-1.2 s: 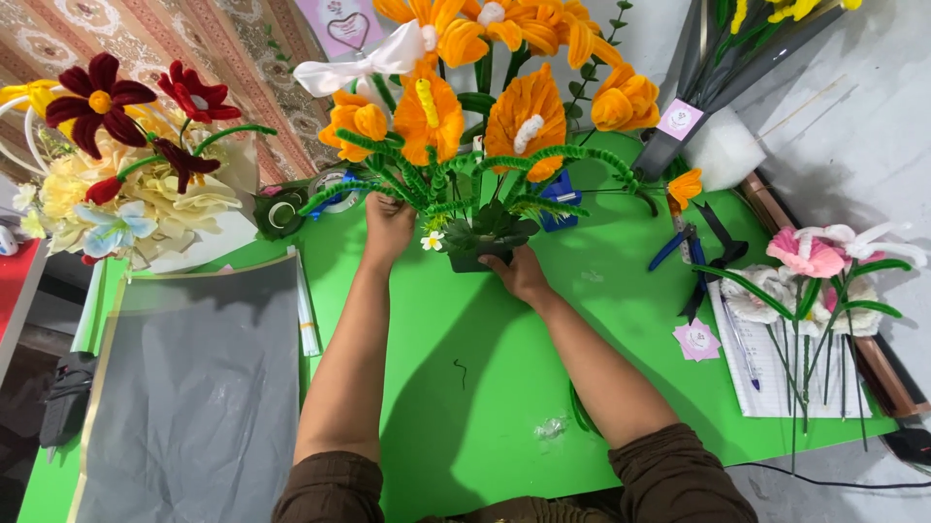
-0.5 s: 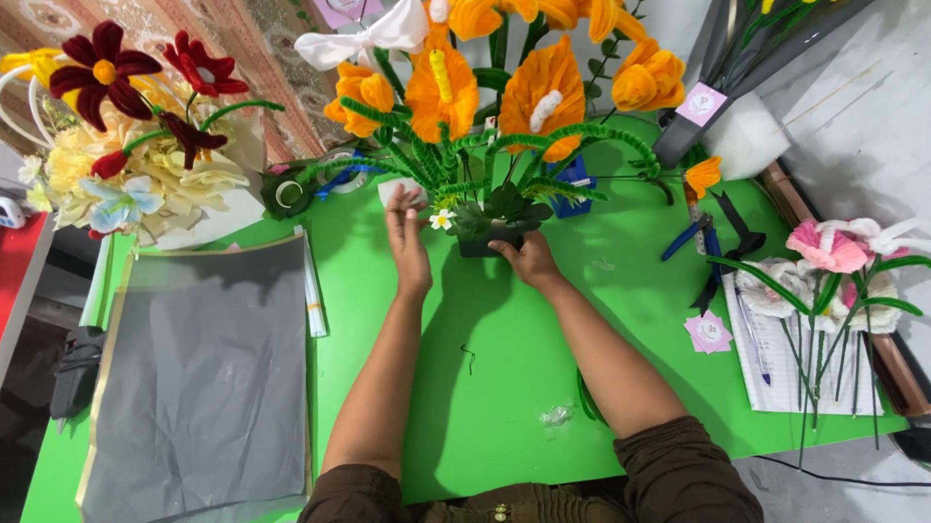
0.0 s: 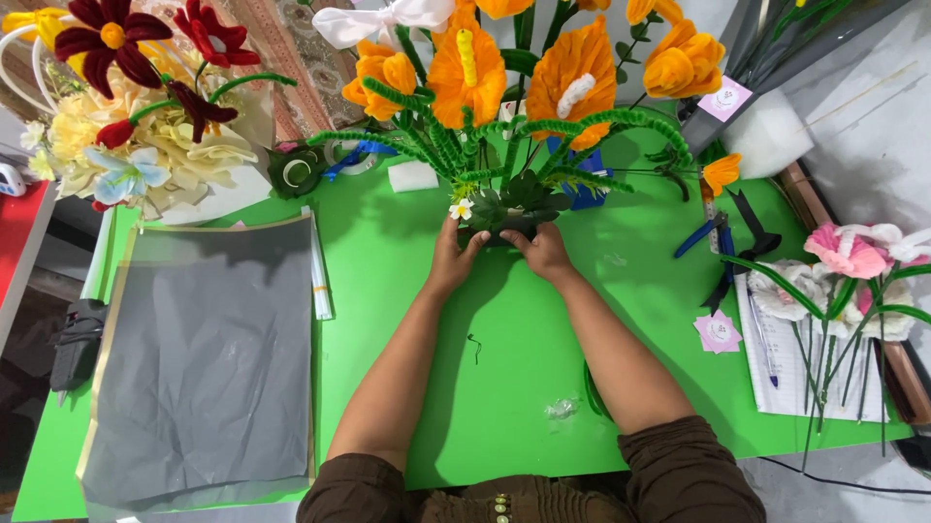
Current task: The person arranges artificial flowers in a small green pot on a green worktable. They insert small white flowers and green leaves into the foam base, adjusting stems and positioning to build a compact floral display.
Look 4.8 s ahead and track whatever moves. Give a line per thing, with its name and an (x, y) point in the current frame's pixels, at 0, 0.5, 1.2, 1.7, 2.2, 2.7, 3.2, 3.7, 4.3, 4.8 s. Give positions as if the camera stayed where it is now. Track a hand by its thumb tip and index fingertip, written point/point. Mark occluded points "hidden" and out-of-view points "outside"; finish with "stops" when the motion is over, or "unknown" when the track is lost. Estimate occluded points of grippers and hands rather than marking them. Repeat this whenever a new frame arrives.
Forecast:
curved green pipe-cleaner leaf: (591, 392) (591, 392) (591, 392) (591, 392) (591, 392) (591, 392) (581, 339) (622, 277) hidden hidden
small orange flower on wire stem: (720, 173) (720, 173) (720, 173) (720, 173) (720, 173) (720, 173) (720, 173) (720, 173) (720, 173) (729, 152)
left hand: (488, 232)/(471, 201) (484, 231)/(470, 205) (490, 241)/(469, 208) (486, 242)/(469, 230) (489, 240)/(470, 207) (493, 245)/(478, 215) (489, 247)/(474, 231) (490, 245)/(471, 238) (486, 248)/(474, 233) (488, 246)/(474, 228)
right hand: (496, 229)/(510, 213) (499, 227)/(510, 210) (502, 238)/(515, 217) (500, 243)/(513, 217) (520, 235)/(524, 208) (578, 288)/(574, 259) (599, 336)/(590, 323) (614, 228)/(609, 221) (630, 166)/(639, 150) (646, 178)/(655, 172)

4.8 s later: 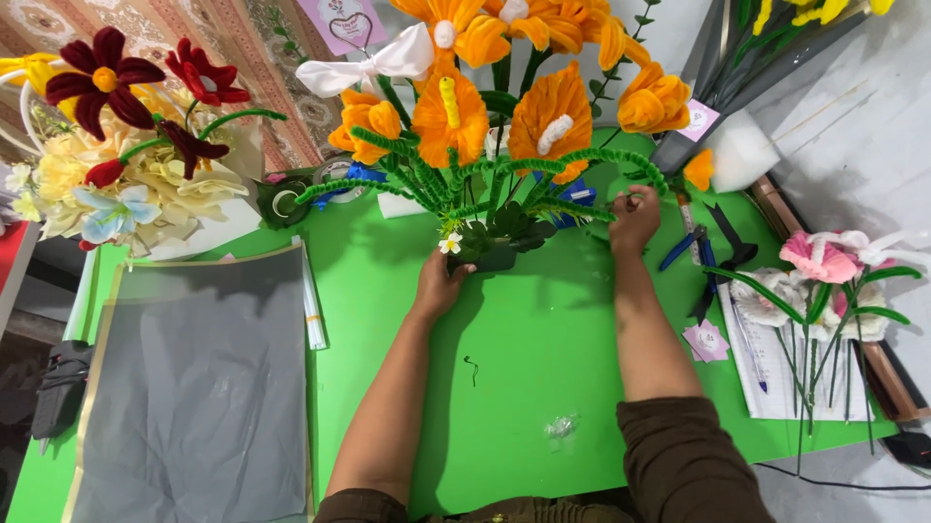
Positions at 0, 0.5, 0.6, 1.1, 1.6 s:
small orange flower on wire stem: (698, 170) (679, 179) (694, 171) hidden hidden
yellow bouquet in gray wrapping: (742, 65) (722, 92) (717, 113) (724, 107) (724, 107)
right hand: (623, 196)/(632, 190) (612, 186)/(619, 188) (615, 179)/(625, 178) (583, 199)/(613, 208) unknown

